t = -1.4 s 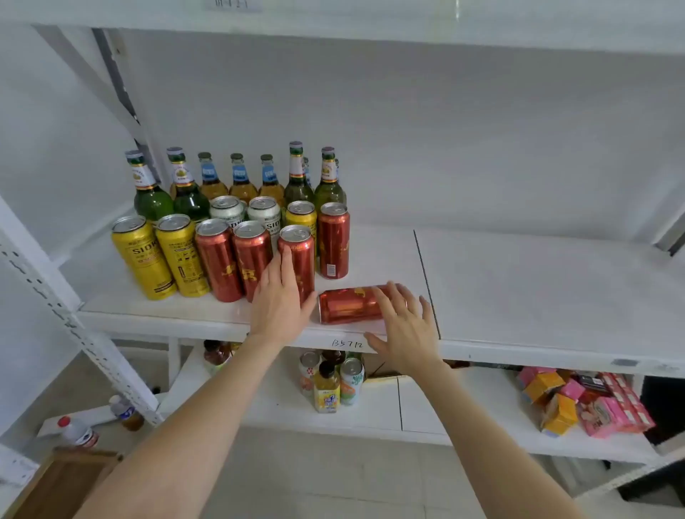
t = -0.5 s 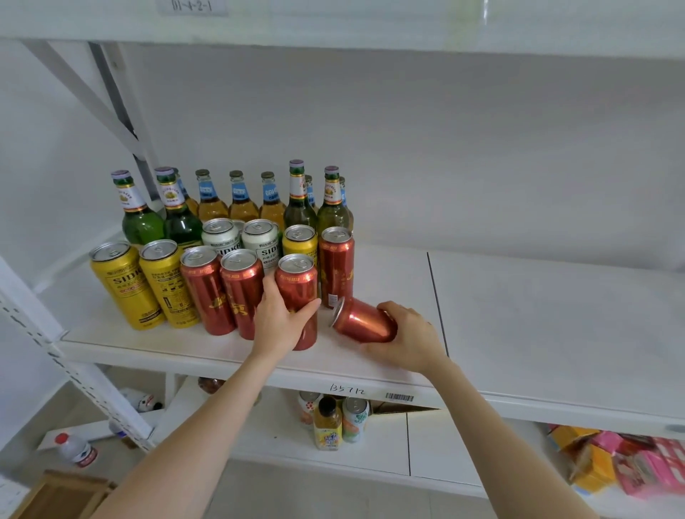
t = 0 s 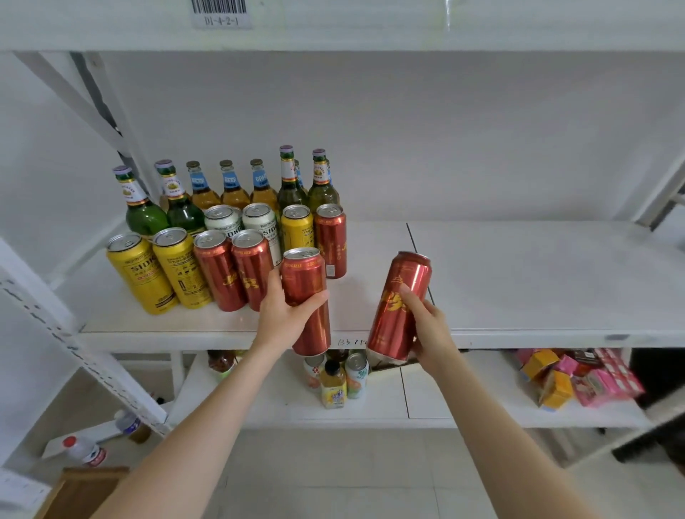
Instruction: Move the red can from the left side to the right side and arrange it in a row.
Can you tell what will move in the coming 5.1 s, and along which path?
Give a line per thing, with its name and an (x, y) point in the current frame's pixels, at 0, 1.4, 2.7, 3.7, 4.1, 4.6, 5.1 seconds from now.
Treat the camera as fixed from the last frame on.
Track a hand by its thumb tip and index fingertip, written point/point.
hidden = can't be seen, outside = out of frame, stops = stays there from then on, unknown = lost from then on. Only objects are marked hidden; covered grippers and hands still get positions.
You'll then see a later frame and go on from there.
red can: (307, 301) (569, 360) outside (668, 216) (667, 219) (667, 220) (679, 220)
red can: (399, 306) (650, 376) outside (672, 213) (660, 210) (659, 211) (657, 203)
left hand: (326, 291)/(297, 265) (596, 347)/(534, 302) outside (674, 222)/(640, 197) (669, 226)/(640, 201) (669, 228)/(635, 204) (670, 224)/(644, 214)
right hand: (395, 289)/(397, 297) (642, 355)/(630, 353) outside (666, 208)/(669, 204) (651, 211)/(659, 203) (666, 218)/(662, 215) (650, 252)/(642, 236)

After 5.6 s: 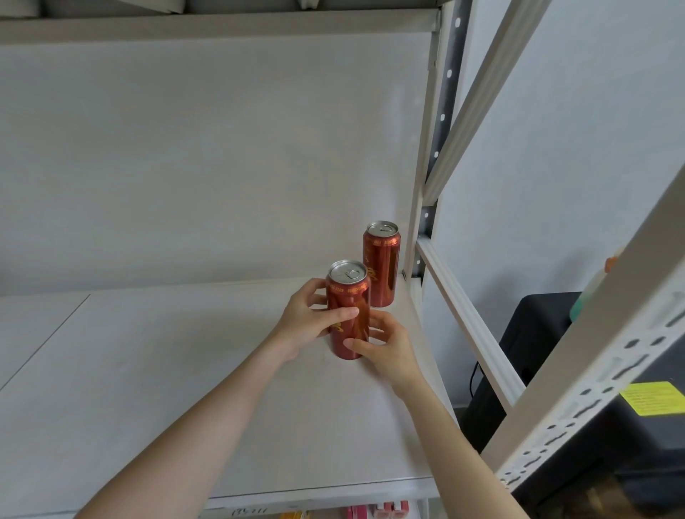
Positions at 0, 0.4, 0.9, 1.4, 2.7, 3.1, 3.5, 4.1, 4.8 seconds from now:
red can: (349, 310) (388, 308) (388, 293) (386, 289) stops
left hand: (358, 311)/(342, 289) (400, 309)/(378, 291) (399, 292)/(375, 283) (394, 288)/(373, 279) (256, 389)/(254, 340) (135, 485)/(135, 417) outside outside outside
right hand: (346, 342)/(360, 313) (381, 335)/(398, 311) (381, 318)/(400, 297) (380, 313)/(399, 294) (334, 424)/(366, 368) (235, 507)/(271, 429) outside/(71, 486) outside outside

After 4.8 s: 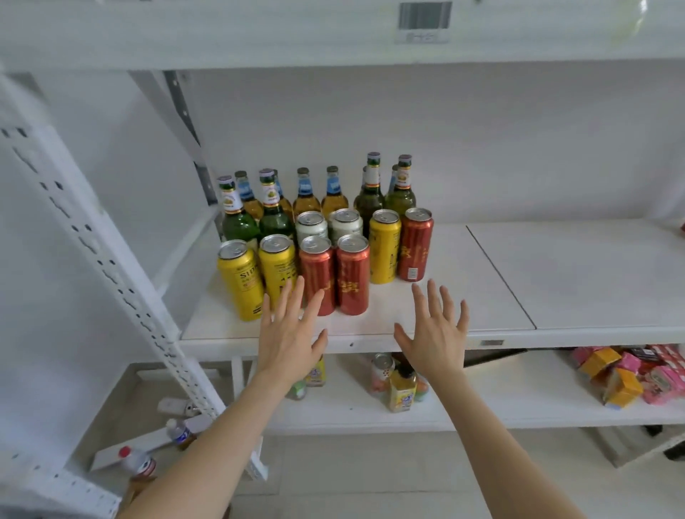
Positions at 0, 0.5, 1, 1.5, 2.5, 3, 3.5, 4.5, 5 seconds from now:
red can: (318, 275) (318, 275) (318, 278) (320, 279) (307, 340) (373, 348) (483, 354) outside outside
red can: (352, 275) (352, 275) (352, 276) (365, 276) (378, 341) (464, 360) (614, 371) outside outside
left hand: (324, 331)/(316, 291) (307, 292)/(286, 248) (322, 271)/(317, 231) (332, 275)/(321, 240) (308, 314)/(301, 287) (386, 318)/(364, 296) (533, 330)/(487, 299) outside outside
right hand: (396, 322)/(419, 285) (354, 304)/(381, 270) (341, 291)/(351, 267) (351, 291)/(365, 267) (368, 338)/(382, 319) (441, 348)/(450, 329) (558, 357)/(557, 334) outside outside

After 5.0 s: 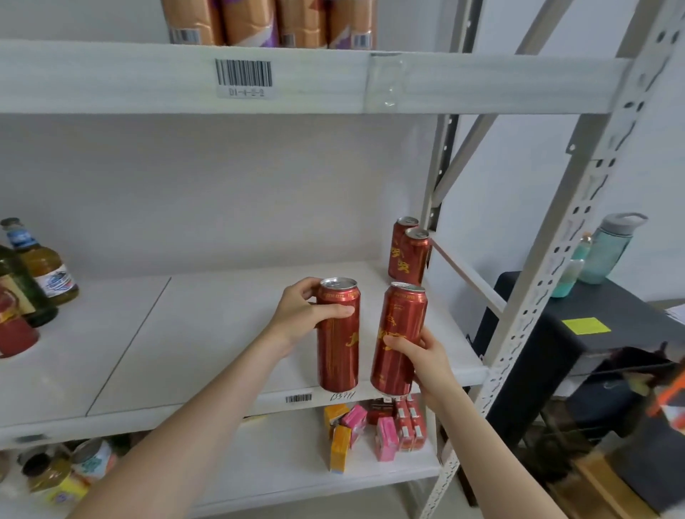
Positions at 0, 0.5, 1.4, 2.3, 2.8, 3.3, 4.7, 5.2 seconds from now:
red can: (338, 335) (387, 301) (391, 289) (394, 292) (423, 308) (437, 301) (434, 296) (434, 296)
red can: (398, 338) (434, 304) (423, 279) (421, 270) stops
left hand: (352, 312)/(339, 290) (400, 284)/(383, 266) (403, 279)/(384, 259) (404, 288)/(388, 263) (438, 302)/(423, 274) (451, 295)/(429, 277) (369, 320)/(361, 295) (320, 354)/(312, 320)
right hand: (383, 341)/(392, 323) (421, 308)/(428, 292) (410, 286)/(422, 269) (398, 324)/(410, 300) (414, 336)/(423, 312) (428, 329)/(438, 304) (419, 346)/(441, 321) (380, 375)/(403, 336)

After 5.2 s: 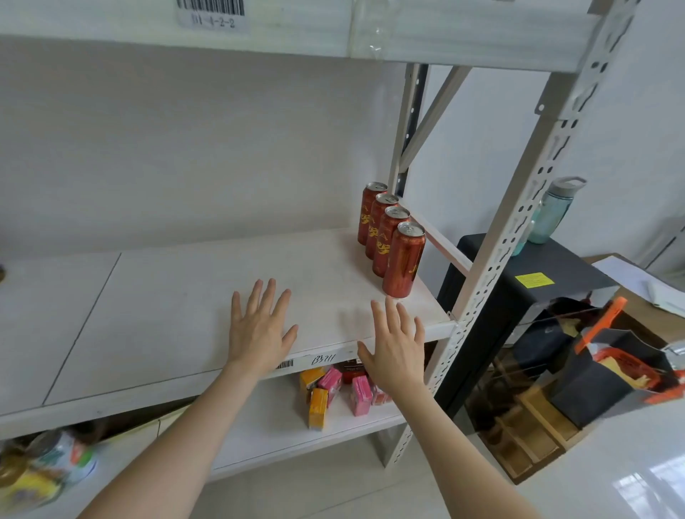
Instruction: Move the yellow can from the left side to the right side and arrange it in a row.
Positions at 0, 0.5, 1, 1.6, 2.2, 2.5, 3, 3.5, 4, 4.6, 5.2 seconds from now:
left hand: (295, 323)/(285, 289) (184, 405)/(172, 357) outside outside outside outside outside outside outside outside outside
right hand: (357, 339)/(377, 299) (255, 394)/(281, 339) (0, 448)/(43, 379) outside outside outside outside outside outside outside outside

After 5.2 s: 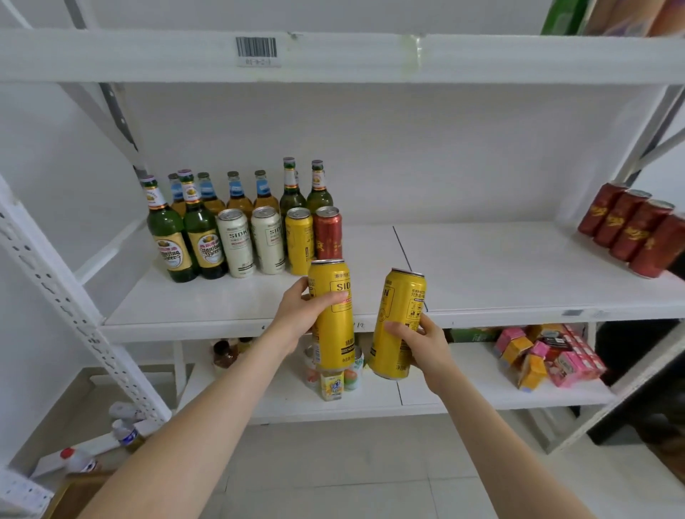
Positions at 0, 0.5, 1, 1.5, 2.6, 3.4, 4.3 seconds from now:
yellow can: (333, 315) (448, 289) (590, 294) (621, 262) (555, 218) (558, 215) (570, 227)
yellow can: (397, 324) (518, 291) (675, 295) outside (592, 210) (584, 207) (593, 201)
left hand: (345, 290)/(329, 279) (467, 268)/(439, 255) (612, 273)/(576, 261) (645, 249)/(609, 237) (571, 215)/(550, 204) (574, 215)/(553, 204) (584, 221)/(565, 216)
right hand: (383, 323)/(395, 311) (500, 291)/(508, 281) (645, 295)/(642, 285) (658, 269)/(656, 260) (570, 218)/(574, 209) (565, 220)/(573, 211) (570, 244)/(570, 230)

